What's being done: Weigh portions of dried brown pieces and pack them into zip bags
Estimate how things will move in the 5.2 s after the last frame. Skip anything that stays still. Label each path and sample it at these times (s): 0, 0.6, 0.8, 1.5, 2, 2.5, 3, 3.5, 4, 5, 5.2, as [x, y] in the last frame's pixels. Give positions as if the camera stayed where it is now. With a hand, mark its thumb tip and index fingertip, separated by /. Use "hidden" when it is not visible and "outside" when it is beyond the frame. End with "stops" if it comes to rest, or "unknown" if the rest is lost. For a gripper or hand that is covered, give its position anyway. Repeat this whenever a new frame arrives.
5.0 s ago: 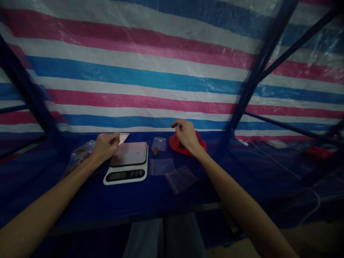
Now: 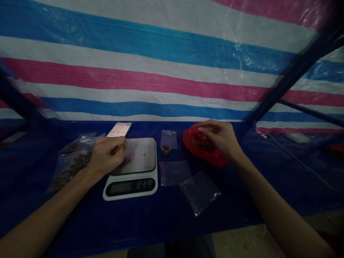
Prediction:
left hand: [119, 147]/[122, 154] [121, 148]/[122, 154] [121, 148]/[122, 155] [121, 146]/[123, 153] [120, 143]/[123, 149] [118, 144]/[121, 151] [119, 145]/[121, 152] [117, 146]/[119, 152] [116, 146]/[120, 151] [114, 144]/[116, 150] [114, 144]/[114, 151]
right hand: [196, 129]/[195, 128] [160, 143]/[160, 141] [161, 145]/[161, 143] [204, 143]/[200, 142] [199, 135]/[192, 138] [205, 131]/[199, 133] [210, 134]/[202, 136] [155, 138]/[154, 134] [161, 138]/[160, 134] [161, 149]/[158, 145] [163, 144]/[159, 144]

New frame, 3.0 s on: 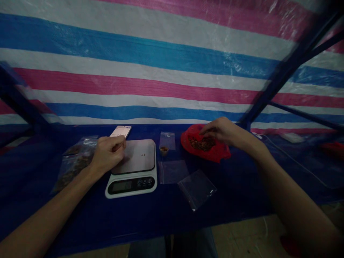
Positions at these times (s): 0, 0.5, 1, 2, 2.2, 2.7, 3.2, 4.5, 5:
right hand: [206, 134]/[198, 137] [155, 139]/[153, 136] [160, 139]/[159, 136] [160, 149]/[157, 146] [162, 144]/[158, 145] [165, 143]/[156, 136] [165, 152]/[157, 147] [196, 148]/[193, 142] [200, 144]/[198, 142]

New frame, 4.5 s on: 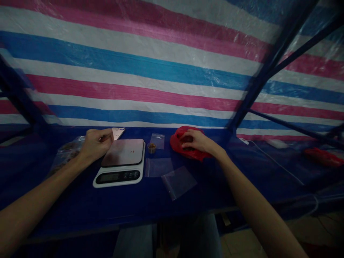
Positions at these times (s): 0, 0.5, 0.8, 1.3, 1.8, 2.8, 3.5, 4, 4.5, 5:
left hand: [108, 139]/[109, 144] [109, 141]/[111, 145] [108, 140]/[109, 145] [116, 143]/[115, 150] [109, 140]/[111, 146] [111, 142]/[112, 146] [112, 142]/[114, 147] [112, 143]/[112, 149] [112, 143]/[113, 148] [110, 142]/[109, 147]
right hand: [182, 148]/[180, 143] [185, 144]/[184, 142] [185, 139]/[184, 136] [149, 141]/[148, 140] [148, 143]/[146, 143] [148, 140]/[146, 138] [174, 157]/[173, 159] [154, 143]/[150, 145] [158, 141]/[153, 140] [147, 170]/[136, 182]

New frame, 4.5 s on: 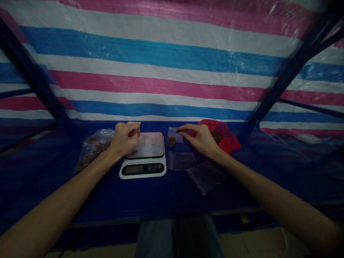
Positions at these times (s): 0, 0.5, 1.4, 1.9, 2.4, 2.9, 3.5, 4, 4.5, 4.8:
small clear measuring cup: [171, 142] [171, 142] [171, 142] [171, 142] [171, 142] [171, 140] [149, 139] stops
left hand: [135, 135]/[136, 139] [132, 134]/[132, 139] [130, 132]/[129, 137] [132, 134]/[130, 138] [130, 132]/[128, 137] [130, 132]/[127, 136] [130, 133]/[125, 135] [128, 131]/[128, 136] stops
right hand: [181, 133]/[175, 132] [174, 162]/[164, 174] [180, 144]/[171, 150] [173, 163]/[159, 170] [173, 165]/[162, 173] [170, 145]/[169, 125] [149, 140]/[146, 119] [200, 132]/[209, 136] [207, 134]/[212, 134] [204, 135]/[211, 136]

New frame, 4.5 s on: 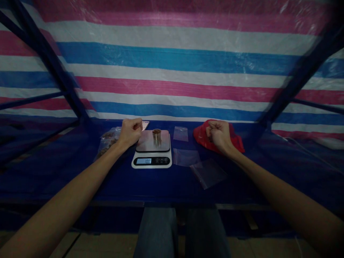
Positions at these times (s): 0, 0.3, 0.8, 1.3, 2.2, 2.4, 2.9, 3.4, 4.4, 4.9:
small clear measuring cup: [157, 137] [157, 137] [157, 137] [157, 137] [157, 137] hidden hidden hidden [157, 136] [180, 126]
clear zip bag: [186, 158] [186, 158] [186, 158] [184, 160] [185, 134] [188, 133] [182, 135] [170, 130] [151, 123] [161, 126]
left hand: [138, 130]/[138, 134] [137, 130]/[138, 133] [143, 128]/[144, 129] [146, 121]/[148, 118] [185, 143]/[192, 118] [188, 133]/[197, 118] [176, 136]/[187, 129] [179, 139]/[185, 134] [152, 120]/[155, 119] [163, 128]/[164, 126]
right hand: [211, 134]/[215, 135] [208, 135]/[215, 136] [192, 143]/[181, 138] [182, 155]/[175, 158] [195, 129]/[194, 130] [198, 130]/[196, 131] [186, 145]/[177, 141] [177, 150]/[170, 144] [155, 140]/[158, 129] [175, 132]/[173, 125]

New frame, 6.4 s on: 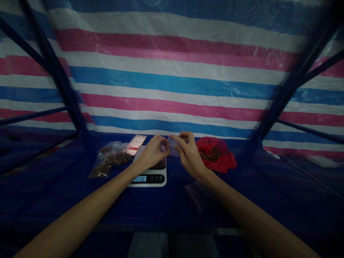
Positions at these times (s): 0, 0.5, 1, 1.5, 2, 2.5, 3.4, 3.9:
small clear measuring cup: [173, 145] [176, 152] [176, 150] [175, 149] [175, 147] hidden hidden hidden
clear zip bag: [163, 148] [158, 145] [167, 155] [172, 147] [167, 139] [168, 141] [173, 150] [174, 155]
left hand: [168, 149]/[169, 145] [162, 133]/[162, 132] [175, 148]/[171, 149] [179, 147]/[175, 147] [173, 144]/[168, 139] [176, 148]/[170, 139] [169, 139]/[169, 146] [169, 140]/[168, 148]
right hand: [179, 146]/[170, 136] [176, 157]/[175, 154] [179, 148]/[177, 153] [180, 145]/[178, 149] [175, 140]/[174, 142] [175, 145]/[175, 147] [178, 140]/[176, 146] [179, 142]/[177, 149]

